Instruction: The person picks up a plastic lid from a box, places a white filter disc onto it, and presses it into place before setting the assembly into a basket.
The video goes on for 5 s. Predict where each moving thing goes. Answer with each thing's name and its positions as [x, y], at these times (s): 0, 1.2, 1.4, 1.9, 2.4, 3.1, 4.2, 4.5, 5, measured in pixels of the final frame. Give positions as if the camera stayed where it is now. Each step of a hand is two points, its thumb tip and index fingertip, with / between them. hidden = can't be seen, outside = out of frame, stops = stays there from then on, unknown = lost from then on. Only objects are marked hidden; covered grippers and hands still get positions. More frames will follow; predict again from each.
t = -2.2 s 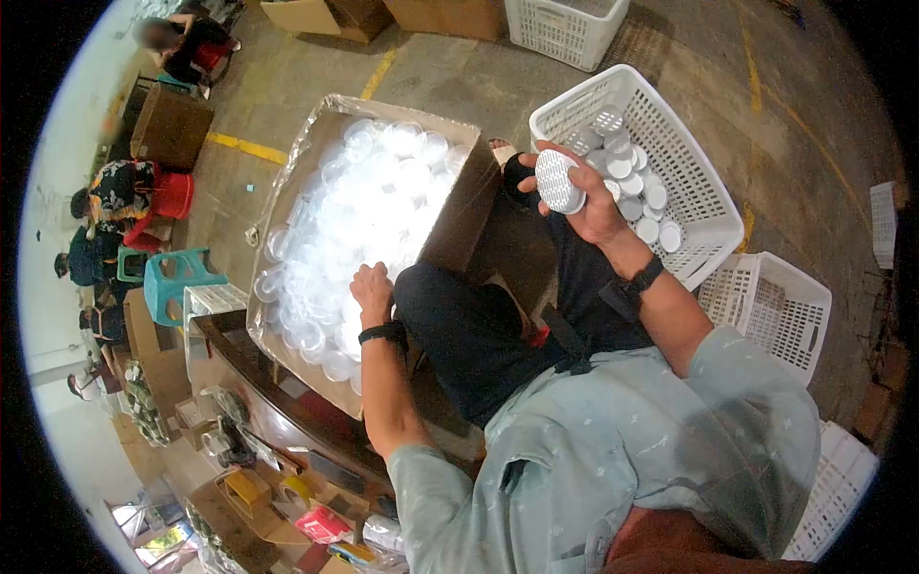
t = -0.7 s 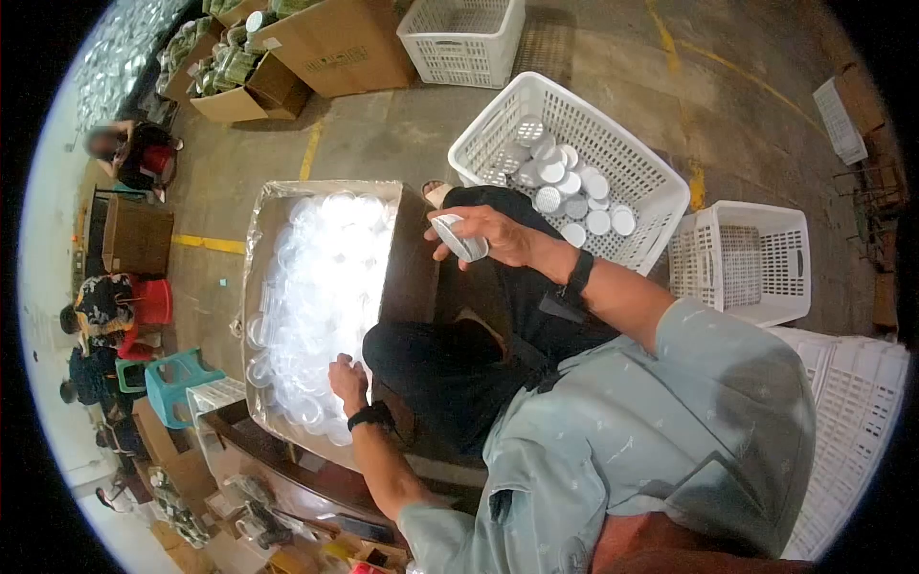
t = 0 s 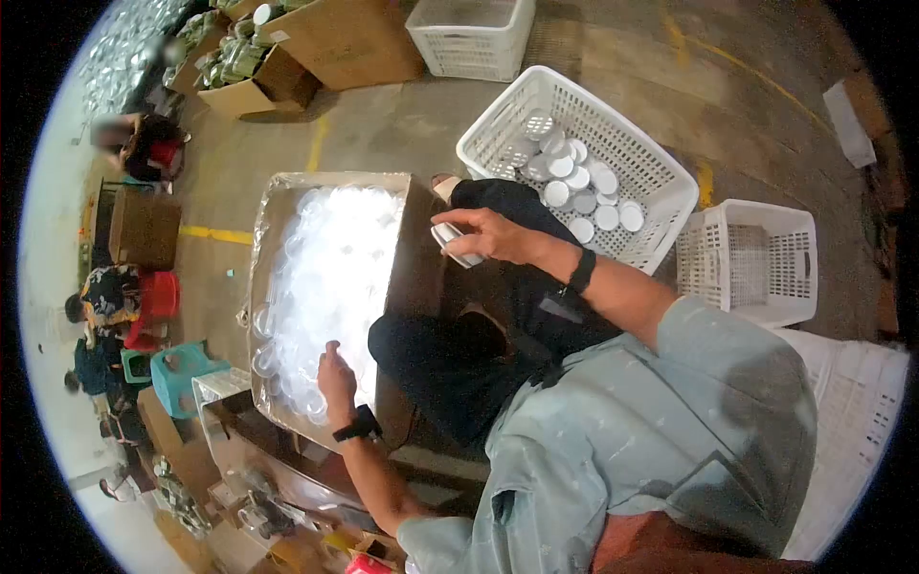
stack of white filter discs: [457, 245] [459, 245] [461, 246] [457, 249] [459, 257] [465, 261] [461, 286] stops
clear plastic lid: hidden hidden hidden [349, 328] [428, 270] [420, 279] [416, 289] stops
white filter disc: hidden hidden hidden hidden hidden [427, 276] [416, 288] stops
left hand: [337, 356]/[335, 339] [345, 372]/[343, 371] [358, 368]/[353, 363] [359, 320]/[353, 309] [462, 280]/[429, 265] [421, 291]/[389, 268] [430, 282]/[399, 275] [430, 284]/[398, 277] [416, 280]/[405, 280]
right hand: [451, 245]/[434, 218] [449, 244]/[432, 223] [452, 243]/[434, 225] [447, 242]/[431, 231] [447, 252]/[433, 243] [453, 259]/[435, 252] [460, 297]/[433, 265] [462, 297]/[433, 270] [466, 302]/[432, 275]

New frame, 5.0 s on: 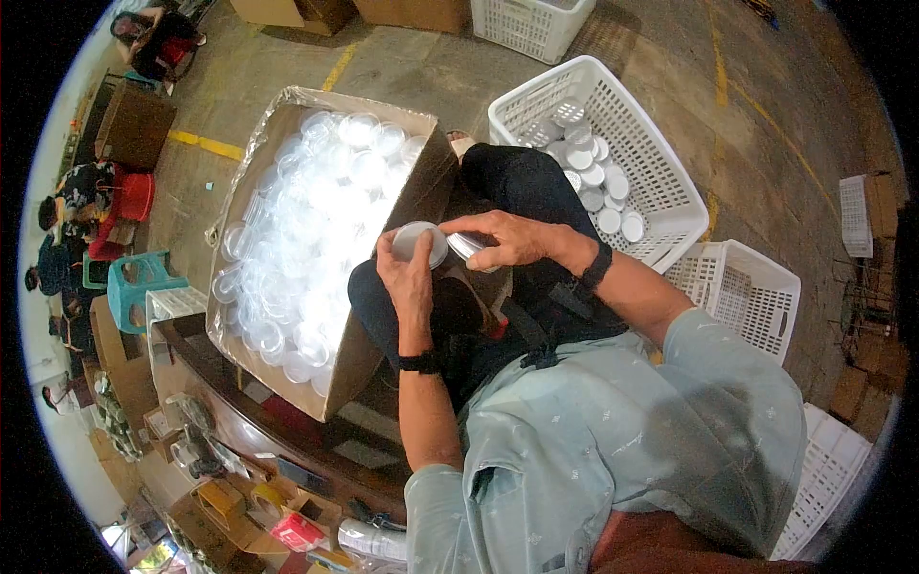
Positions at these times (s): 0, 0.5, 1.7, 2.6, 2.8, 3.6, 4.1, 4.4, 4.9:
stack of white filter discs: [471, 248] [470, 247] [546, 170] [503, 189] [503, 191] [479, 219] [471, 232] stops
left hand: [424, 228]/[410, 226] [398, 234]/[400, 219] [322, 247]/[316, 236] [360, 213]/[345, 208] [364, 208]/[348, 205] [418, 215]/[412, 191] [452, 227]/[446, 203] [448, 224]/[441, 204] [443, 228]/[441, 211]
right hand: [475, 264]/[443, 228] [470, 259]/[438, 223] [574, 149]/[530, 126] [504, 191]/[482, 150] [506, 194]/[481, 151] [474, 199]/[448, 196] [456, 223]/[441, 215] stops

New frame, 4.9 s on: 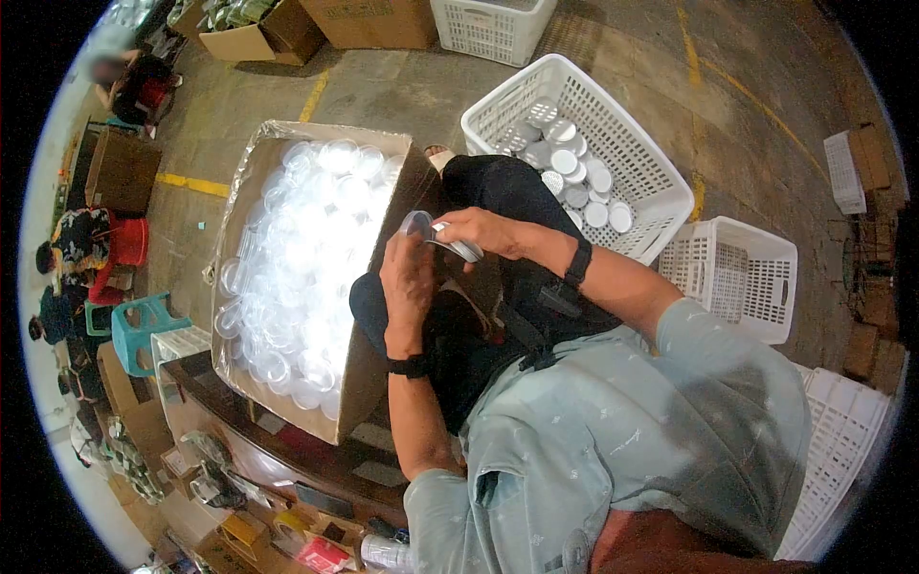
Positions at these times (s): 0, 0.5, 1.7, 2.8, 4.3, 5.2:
stack of white filter discs: [459, 244] [457, 234] [453, 241] [450, 245] [468, 202] [465, 221]
left hand: [426, 243]/[421, 227] [399, 239]/[398, 235] [422, 247]/[390, 217] [382, 231]/[394, 221] [328, 338]/[329, 333] [465, 239]/[440, 217]
right hand: [439, 232]/[429, 233] [446, 235]/[430, 206] [447, 246]/[426, 217] [447, 255]/[421, 224] [468, 183]/[441, 170] [454, 208]/[439, 196]

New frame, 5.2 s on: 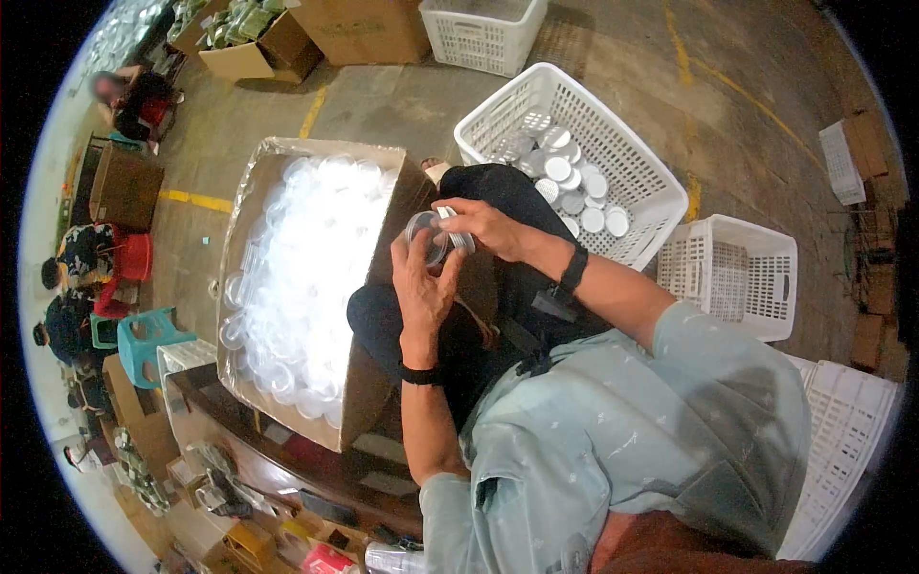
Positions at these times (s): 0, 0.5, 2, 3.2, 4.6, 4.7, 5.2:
stack of white filter discs: [457, 230] [454, 239] [452, 251] [456, 256] [450, 267] [454, 266] [502, 187]
clear plastic lid: [428, 237] [420, 247] [408, 254] [417, 264] [410, 268] [410, 266] [448, 156]
white filter disc: hidden hidden [412, 251] [417, 263] [410, 268] [410, 266] [448, 156]
left hand: [455, 246]/[432, 226] [446, 252]/[425, 234] [404, 253]/[399, 235] [433, 274]/[408, 242] [391, 257]/[394, 242] [390, 257]/[394, 242] [335, 263]/[328, 249]
right hand: [445, 217]/[432, 206] [439, 226]/[427, 218] [439, 248]/[421, 230] [446, 254]/[427, 240] [441, 273]/[412, 247] [441, 271]/[413, 245] [512, 168]/[477, 151]

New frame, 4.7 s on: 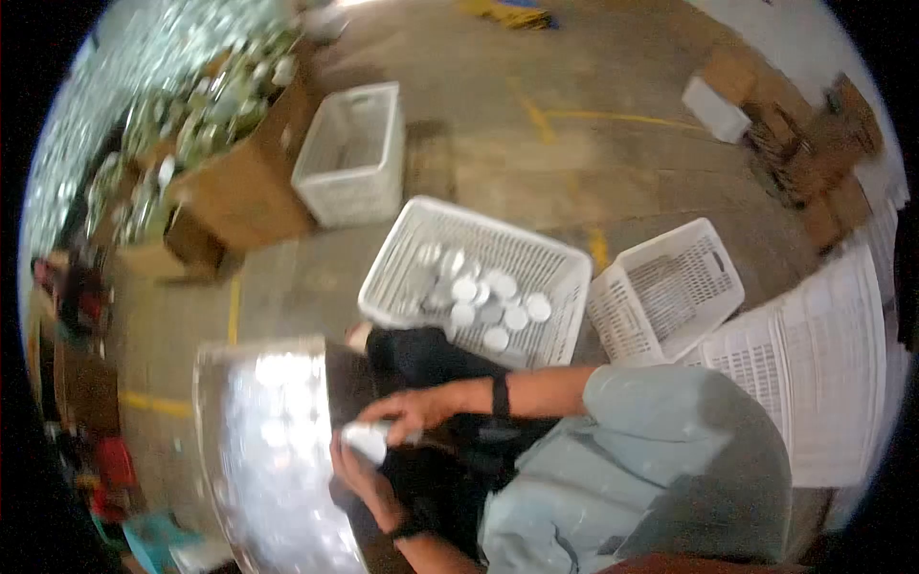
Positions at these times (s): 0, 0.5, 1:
stack of white filter discs: [401, 430] [409, 354] [396, 371]
clear plastic lid: [365, 442] [355, 345] hidden
white filter disc: [365, 442] [355, 345] hidden
left hand: [346, 440]/[345, 424] [302, 459]/[292, 447] [335, 495]/[322, 491]
right hand: [391, 440]/[360, 424] [409, 337]/[377, 329] [389, 358]/[366, 347]

